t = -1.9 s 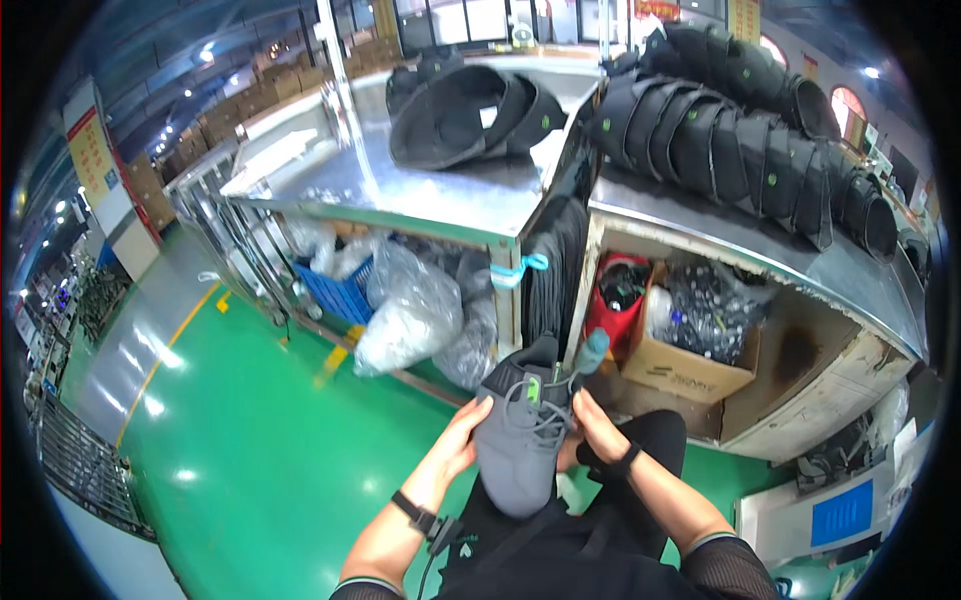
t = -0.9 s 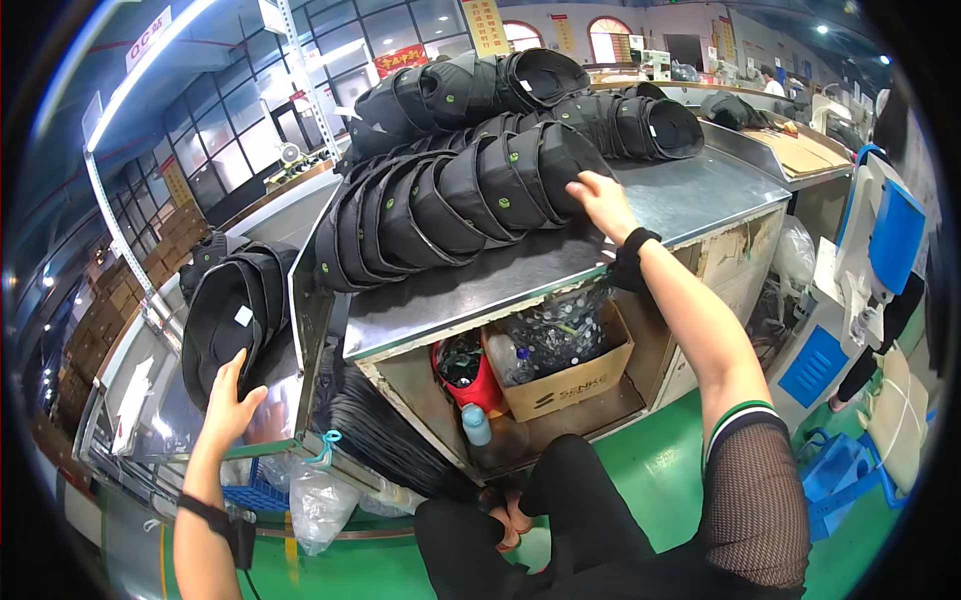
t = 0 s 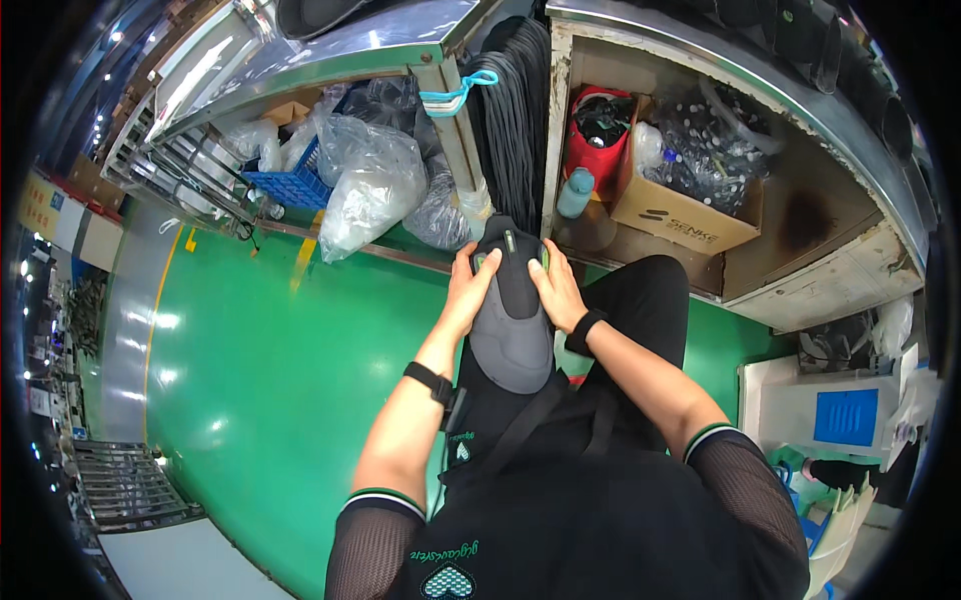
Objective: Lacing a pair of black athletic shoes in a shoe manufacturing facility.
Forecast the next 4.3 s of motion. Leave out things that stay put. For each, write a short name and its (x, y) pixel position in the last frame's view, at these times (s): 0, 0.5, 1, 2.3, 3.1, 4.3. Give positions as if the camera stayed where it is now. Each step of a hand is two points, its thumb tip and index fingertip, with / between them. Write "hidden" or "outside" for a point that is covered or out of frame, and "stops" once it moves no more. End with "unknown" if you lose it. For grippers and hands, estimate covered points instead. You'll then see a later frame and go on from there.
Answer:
gray shoelace: hidden hidden (484, 345) (587, 397) (556, 411) (568, 405)
left hand: (500, 261)/(476, 249) (491, 270)/(469, 255) (309, 262)/(337, 267) (388, 320)/(401, 316) (478, 322)/(474, 322) (482, 324)/(483, 307)
right hand: (529, 264)/(550, 239) (517, 127)/(521, 122) (567, 395)/(564, 394) (606, 287)/(602, 288) (544, 320)/(542, 315) (541, 318)/(535, 299)

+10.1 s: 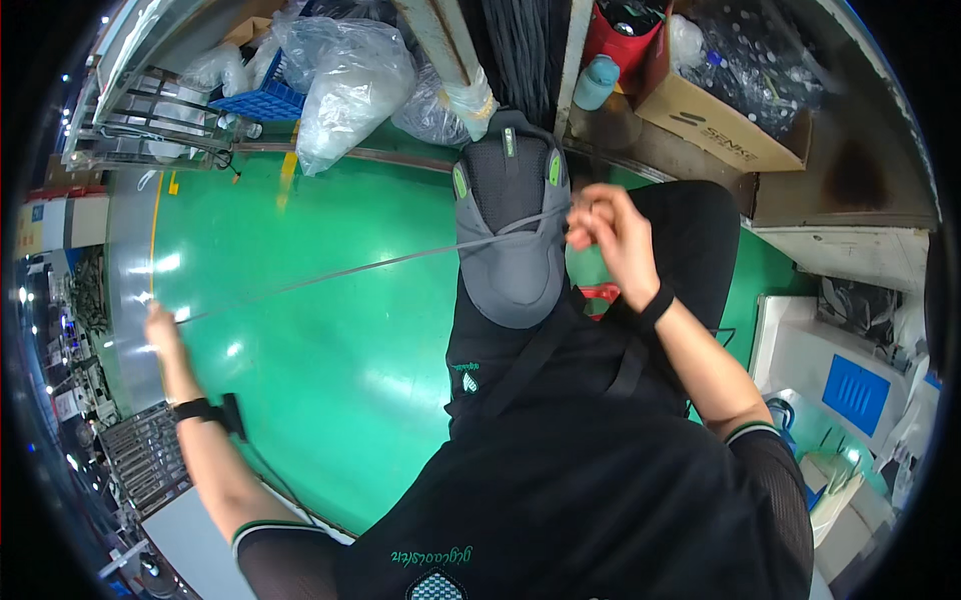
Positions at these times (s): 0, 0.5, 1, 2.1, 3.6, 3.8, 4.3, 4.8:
black and gray shoe upper: (510, 222) (510, 222) (516, 220) (518, 210) (527, 218) stops
gray shoelace: (458, 246) (528, 227) (529, 229) (508, 224) (528, 224) stops
left hand: (163, 306)/(163, 302) (479, 223)/(485, 226) (490, 229)/(485, 234) (508, 179)/(505, 194) (487, 208)/(478, 211) (494, 207)/(486, 213) (485, 215)/(493, 192) (522, 168)/(522, 167)
right hand: (585, 212)/(584, 199) (575, 220)/(574, 229) (584, 227)/(586, 208) (510, 268)/(522, 263) (572, 204)/(574, 199) (582, 205)/(578, 197) (593, 205)/(579, 190) (552, 184)/(554, 194)

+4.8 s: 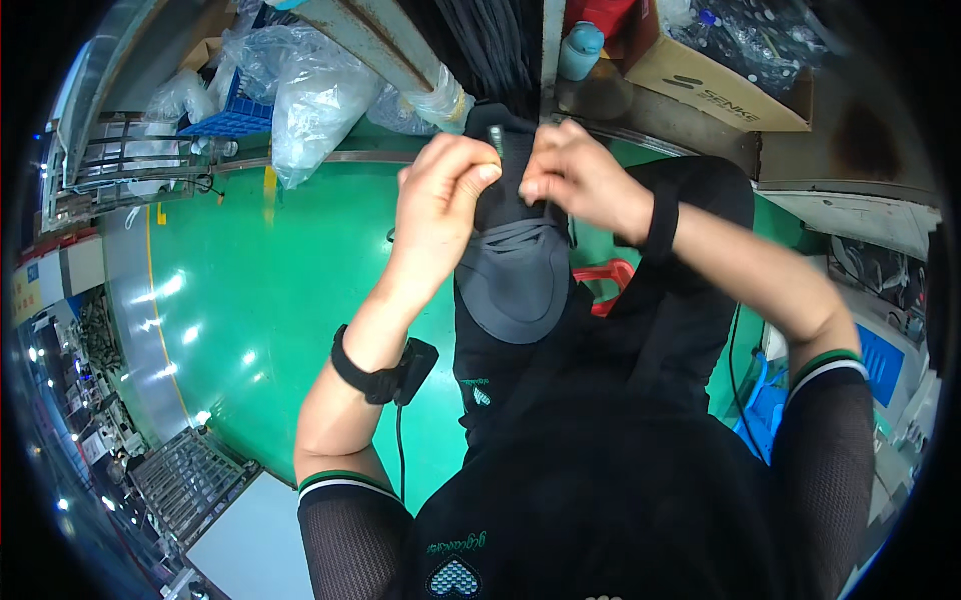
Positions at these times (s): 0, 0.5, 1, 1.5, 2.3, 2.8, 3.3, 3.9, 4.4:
gray shoelace: (514, 234) (549, 229) (545, 227) (536, 227) (514, 233) (532, 209) (511, 218) (520, 223) (521, 216)
left hand: (495, 177)/(494, 175) (505, 199)/(523, 158) (493, 199)/(492, 199) (508, 194)/(512, 183) (494, 206)/(486, 200) (488, 161)/(494, 161) (438, 254)/(420, 219) (478, 233)/(468, 228) (334, 255)/(339, 245)
right hand: (531, 187)/(535, 198) (521, 331)/(521, 322) (567, 226)/(562, 225) (558, 188)/(562, 187) (518, 183)/(521, 168) (587, 135)/(582, 138) (661, 176)/(653, 155) (571, 226)/(578, 215) (579, 204)/(581, 187)

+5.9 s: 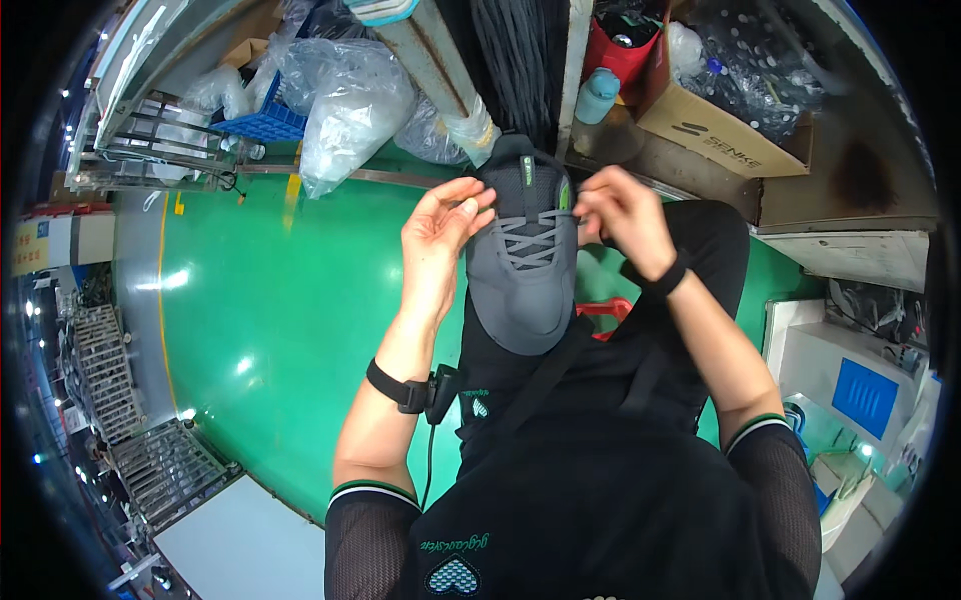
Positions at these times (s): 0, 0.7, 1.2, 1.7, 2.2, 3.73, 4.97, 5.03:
left hand: (469, 202)/(471, 181) (465, 223)/(463, 220) (484, 216)/(486, 208) (483, 232)/(483, 223) (491, 192)/(497, 184) (476, 201)/(465, 200) (491, 210)/(480, 210) (493, 211)/(483, 213)
right hand: (587, 198)/(581, 193) (572, 222)/(569, 215) (586, 208)/(570, 188) (563, 217)/(577, 216) (501, 240)/(498, 252) (590, 206)/(576, 184) (563, 202)/(571, 201) (562, 210)/(572, 214)

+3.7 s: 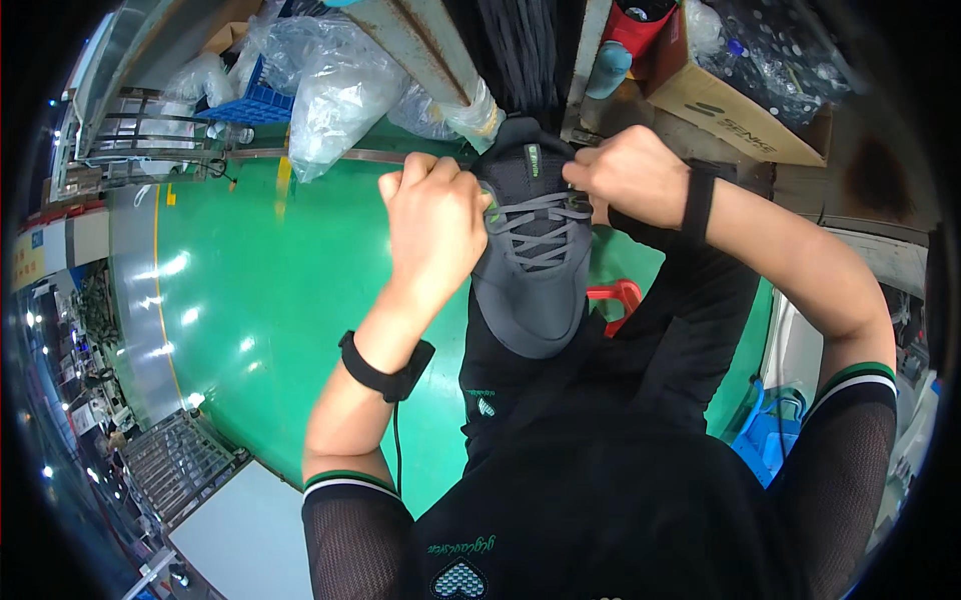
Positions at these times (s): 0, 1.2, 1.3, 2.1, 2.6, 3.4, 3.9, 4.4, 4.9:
black and gray shoe upper: (532, 240) (532, 242) (530, 244) (532, 225) outside hidden hidden hidden hidden
gray shoelace: (536, 229) (539, 236) (536, 236) (535, 208) hidden hidden hidden hidden hidden
left hand: (479, 196)/(468, 196) (496, 204)/(484, 203) (499, 205)/(488, 205) (464, 171)/(485, 178) unknown
right hand: (604, 200)/(589, 176) (575, 195)/(583, 193) (574, 203)/(583, 205) (585, 172)/(591, 136) (747, 248)/(710, 173) (838, 179)/(813, 141) (842, 117)/(829, 91) (758, 83)/(757, 68) (824, 134)/(820, 127)

